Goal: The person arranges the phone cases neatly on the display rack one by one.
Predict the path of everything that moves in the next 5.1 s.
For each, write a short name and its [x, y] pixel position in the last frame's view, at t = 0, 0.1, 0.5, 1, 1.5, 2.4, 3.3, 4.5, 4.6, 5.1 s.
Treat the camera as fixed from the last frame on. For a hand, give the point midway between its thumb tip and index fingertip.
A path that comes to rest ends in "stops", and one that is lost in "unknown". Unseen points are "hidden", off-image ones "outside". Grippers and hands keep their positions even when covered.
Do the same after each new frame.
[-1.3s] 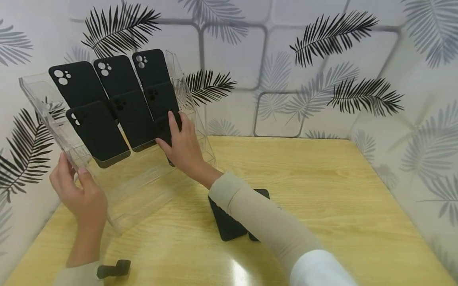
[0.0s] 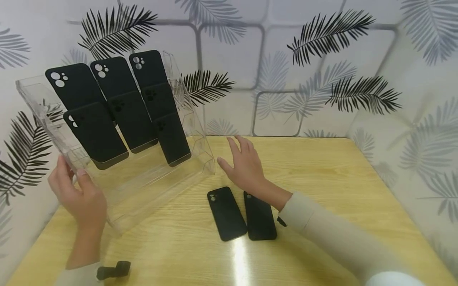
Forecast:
black phone case: [260, 215] [260, 215] [260, 215] [260, 214] [262, 214] [263, 211] [227, 178] [156, 148] [151, 145] [139, 140]
right hand: [225, 148] [232, 151] [248, 166] [250, 187] [252, 193] [250, 190] [218, 165] [156, 134] [152, 131] [142, 127]

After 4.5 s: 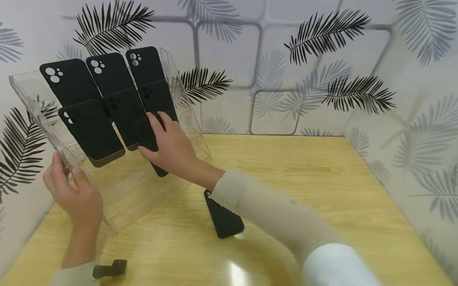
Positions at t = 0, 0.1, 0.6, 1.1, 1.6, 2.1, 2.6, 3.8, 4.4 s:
black phone case: [152, 145] [147, 142] [137, 138] [137, 145] [138, 149] [141, 149] stops
right hand: [153, 132] [149, 129] [138, 125] [139, 132] [140, 136] [144, 141] [162, 146] [216, 190] [215, 194]

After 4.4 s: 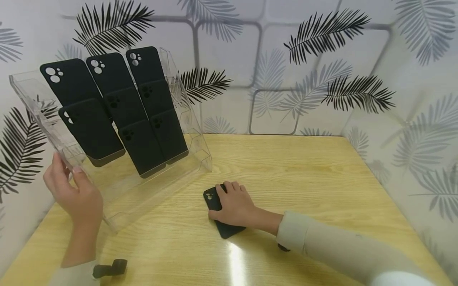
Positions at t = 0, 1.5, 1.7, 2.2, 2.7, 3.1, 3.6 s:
black phone case: [224, 211] [157, 179] [140, 171] [110, 155] [96, 152] [96, 150] [101, 166]
right hand: [215, 193] [159, 162] [144, 155] [116, 142] [106, 140] [106, 139] [108, 153]

